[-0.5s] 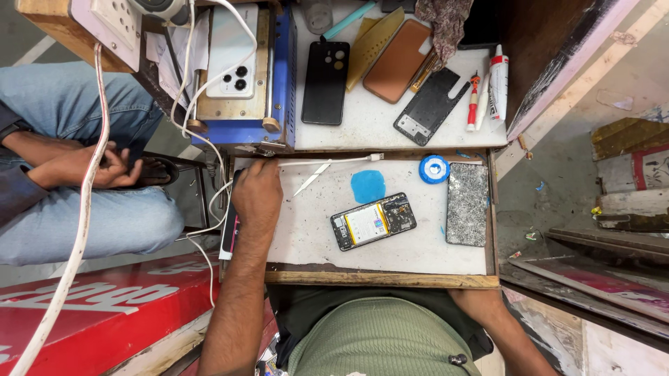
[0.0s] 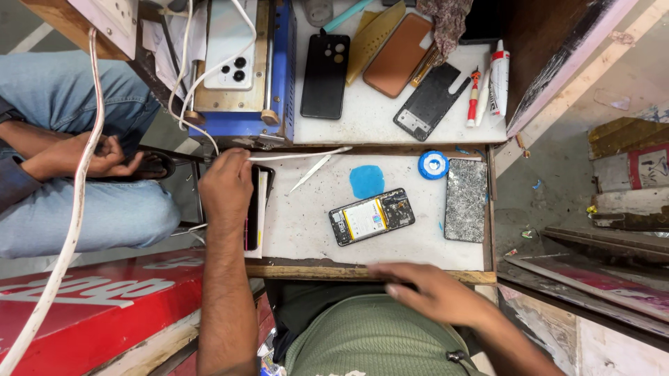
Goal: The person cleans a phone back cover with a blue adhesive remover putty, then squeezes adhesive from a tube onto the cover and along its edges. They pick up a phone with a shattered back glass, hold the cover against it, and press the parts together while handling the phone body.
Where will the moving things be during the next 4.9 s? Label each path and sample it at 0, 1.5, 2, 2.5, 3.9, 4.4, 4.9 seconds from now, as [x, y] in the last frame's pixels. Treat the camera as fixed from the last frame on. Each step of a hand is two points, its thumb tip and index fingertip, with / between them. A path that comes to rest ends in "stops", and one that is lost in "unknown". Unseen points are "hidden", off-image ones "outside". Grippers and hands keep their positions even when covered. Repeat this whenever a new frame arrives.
thick white USB cable: [251, 159] [243, 196] [169, 75] [202, 134] [182, 12] [149, 90] [177, 151]
thin white charging cable: [193, 232] [193, 232] [193, 232] [237, 271] [278, 217] stops
phone with red-lined screen protector: [252, 209] [279, 201] stops
left hand: [250, 162]/[248, 153] [241, 160]/[235, 135] outside [216, 99]/[218, 66] outside outside [182, 205]/[175, 204]
right hand: [391, 292]/[374, 267] [256, 244]/[265, 243] unknown

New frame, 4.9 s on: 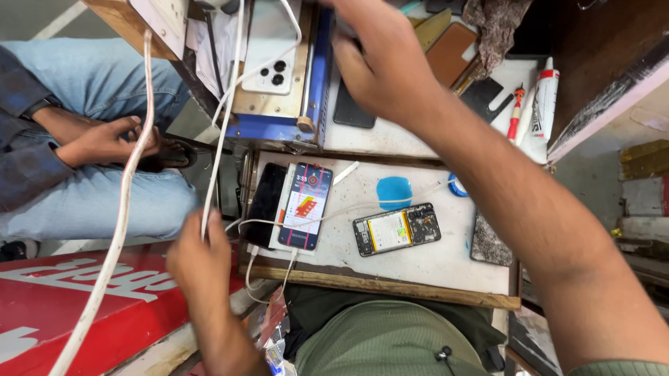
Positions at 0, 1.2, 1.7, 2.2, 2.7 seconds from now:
thick white USB cable: [217, 157] [197, 239] [181, 217] [255, 256] [232, 268]
left hand: [219, 211]/[211, 209] [232, 335]/[229, 312] [255, 302]/[245, 287] [262, 257]/[252, 254] [242, 266]/[230, 267]

